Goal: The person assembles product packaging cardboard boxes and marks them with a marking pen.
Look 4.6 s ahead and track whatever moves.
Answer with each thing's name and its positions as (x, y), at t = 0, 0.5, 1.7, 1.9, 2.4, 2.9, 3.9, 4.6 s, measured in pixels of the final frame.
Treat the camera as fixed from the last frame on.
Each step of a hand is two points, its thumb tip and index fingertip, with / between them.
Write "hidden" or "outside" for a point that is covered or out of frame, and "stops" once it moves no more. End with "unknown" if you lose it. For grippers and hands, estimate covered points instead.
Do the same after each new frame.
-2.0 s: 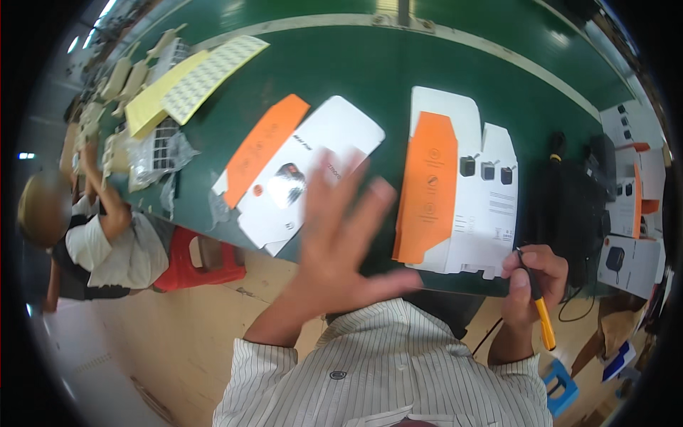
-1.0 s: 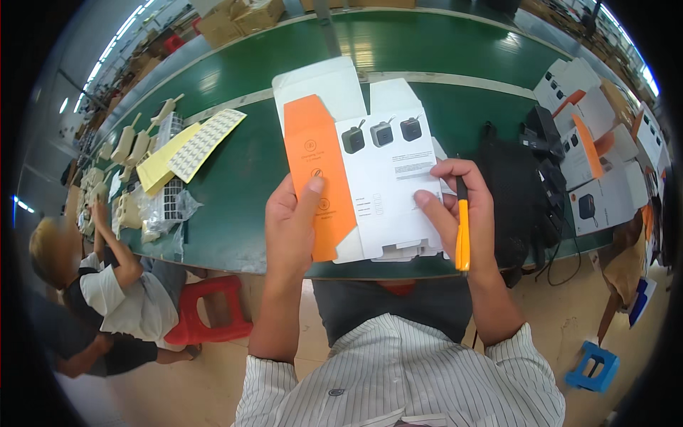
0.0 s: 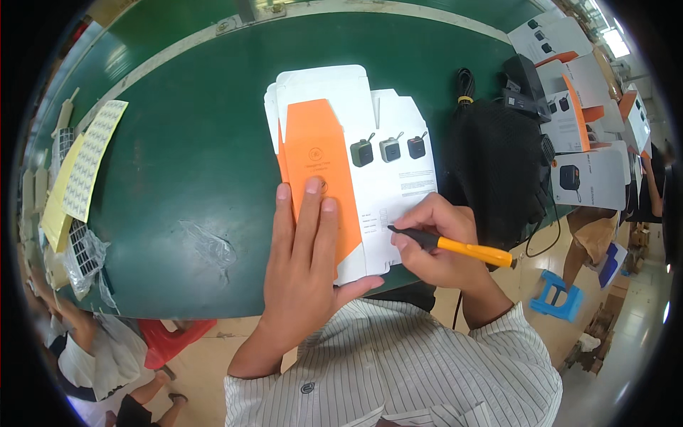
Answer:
yellow and black marking pen: (454, 246) (450, 257) (451, 277) (470, 171) (438, 104) (505, 114) (429, 68) hidden
white and orange packaging box: (352, 176) (353, 175) (354, 173) (358, 183) (350, 176) (360, 185) (363, 188) (240, 337)
left hand: (374, 279)/(326, 199) (378, 277)/(358, 209) (347, 271)/(344, 212) (336, 267)/(332, 207) (318, 251)/(320, 199) (343, 260)/(335, 203) (362, 274)/(340, 210) (231, 319)/(204, 276)
right hand: (400, 244)/(405, 229) (396, 241)/(405, 233) (450, 246)/(460, 231) (500, 151)/(500, 117) (487, 104)/(481, 83) (539, 105)/(527, 89) (424, 41)/(426, 27) (374, 307)/outside

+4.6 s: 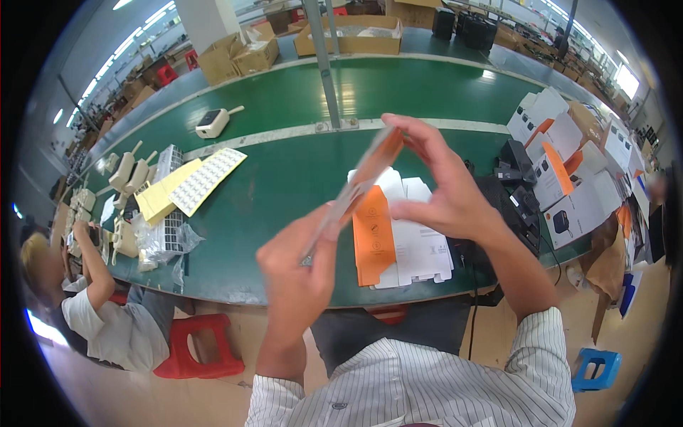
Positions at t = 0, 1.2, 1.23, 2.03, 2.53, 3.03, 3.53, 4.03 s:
white and orange packaging box: (357, 187) (312, 193) (312, 193) (302, 244) (278, 240) (269, 231) (276, 232) (256, 222)
left hand: (331, 232)/(330, 208) (314, 198)/(258, 162) (315, 194)/(254, 157) (339, 319)/(250, 178) (264, 272)/(247, 184) (239, 246)/(223, 199) (336, 328)/(223, 206) (296, 246)/(245, 218)
right hand: (387, 213)/(391, 123) (341, 204)/(380, 134) (343, 201)/(381, 133) (343, 269)/(307, 237) (310, 245)/(292, 139) (295, 244)/(289, 166) (288, 228)/(265, 169) (259, 300)/(251, 192)

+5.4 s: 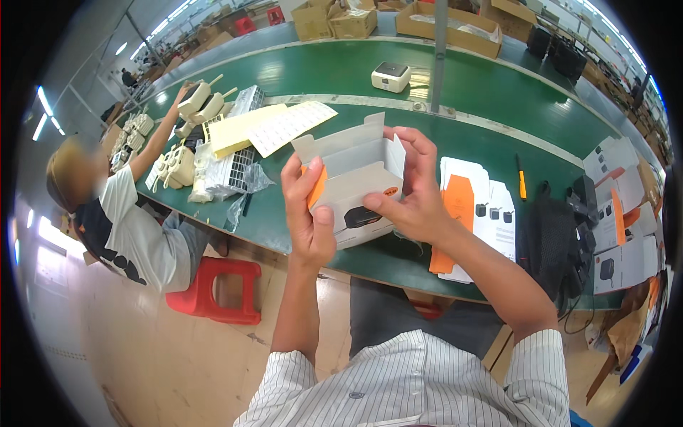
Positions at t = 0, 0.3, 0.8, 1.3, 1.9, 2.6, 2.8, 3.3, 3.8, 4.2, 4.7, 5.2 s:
white and orange packaging box: (350, 184) (348, 186) (351, 202) (358, 195) (336, 220) (368, 202) (349, 218) (358, 218) (375, 211) (386, 196) (537, 92) (542, 92)
left hand: (326, 207)/(314, 161) (328, 209)/(315, 163) (330, 216)/(303, 164) (330, 220)/(303, 190) (229, 182)/(237, 167) (323, 219)/(325, 194) (337, 243)/(336, 219) (355, 242)/(345, 216) (385, 264)/(303, 186) (389, 253)/(320, 195) (435, 191)/(419, 120) (394, 162)/(391, 151)
right hand: (364, 203)/(394, 129) (363, 209)/(372, 142) (368, 224)/(363, 161) (371, 223)/(373, 162) (321, 211)/(318, 143) (362, 224)/(352, 192) (375, 206)/(371, 209) (380, 264)/(367, 222) (394, 261)/(388, 219) (425, 247)/(450, 112) (552, 127)/(549, 83) (547, 107)/(551, 90)

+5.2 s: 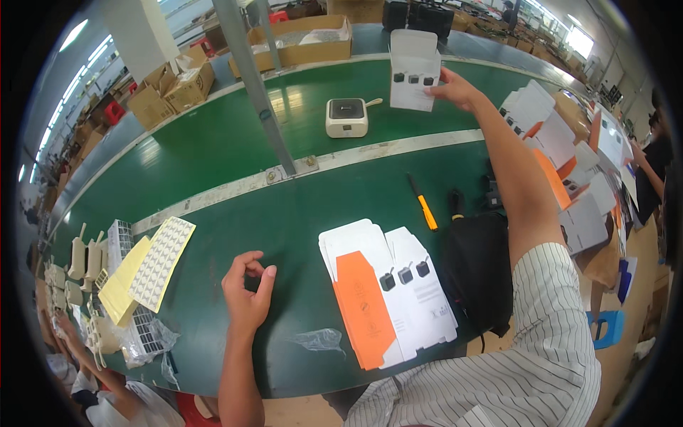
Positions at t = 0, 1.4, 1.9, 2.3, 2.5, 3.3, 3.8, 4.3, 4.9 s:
white and orange packaging box: (414, 77) (472, 97) stops
stack of flat white and orange boxes: hidden (626, 228) (626, 228) (626, 228) (626, 228) (610, 212) (616, 217) (609, 213) (612, 209)
left hand: (270, 268)/(261, 256) (379, 380)/(358, 307) (368, 353)/(375, 317) (365, 350)/(368, 315) (368, 350)/(369, 316) (392, 359)/(354, 308) (318, 298)/(293, 281) (313, 286)/(314, 277) (296, 285)/(304, 273)
right hand: (425, 91)/(424, 67) (395, 342)/(379, 300) (416, 372)/(415, 351) (411, 366)/(424, 348) (417, 360)/(427, 342) (623, 230)/(615, 242) (618, 227)/(611, 225) (613, 227)/(605, 229) (617, 219)/(607, 222)

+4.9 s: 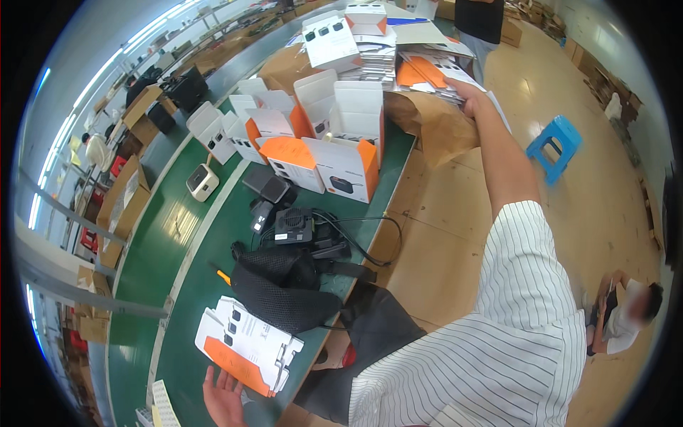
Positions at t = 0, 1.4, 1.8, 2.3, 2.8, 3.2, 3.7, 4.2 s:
stack of flat white and orange boxes: (249, 345) (247, 335) (242, 337) (194, 389) (189, 372) stops
stack of flat white and orange boxes: (435, 74) (449, 69) (440, 70) (444, 61) (449, 68) (439, 77) (437, 72) (443, 71)
left hand: (203, 373)/(213, 362) (223, 362)/(235, 353) (234, 358)/(231, 351) (192, 408)/(188, 400) (183, 386)/(186, 386) (194, 377)/(169, 370) (190, 378)/(169, 371) (195, 368)/(169, 366)
right hand: (446, 77)/(441, 89) (465, 95)/(458, 77) (450, 75)/(446, 87) (457, 63)/(452, 73) (461, 80)/(456, 80) (442, 75)/(440, 81) stops

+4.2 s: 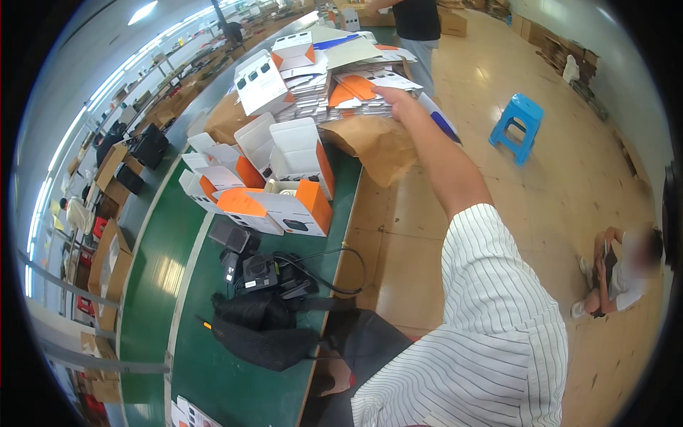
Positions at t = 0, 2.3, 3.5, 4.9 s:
stack of flat white and orange boxes: (371, 86) (407, 54) (214, 418) (247, 426)
left hand: (206, 421)/(183, 424) (160, 403)/(147, 411) outside outside/(240, 420)
right hand: (371, 88)/(370, 94) (426, 47)/(427, 49) (202, 400)/(178, 382) (211, 401)/(220, 404)

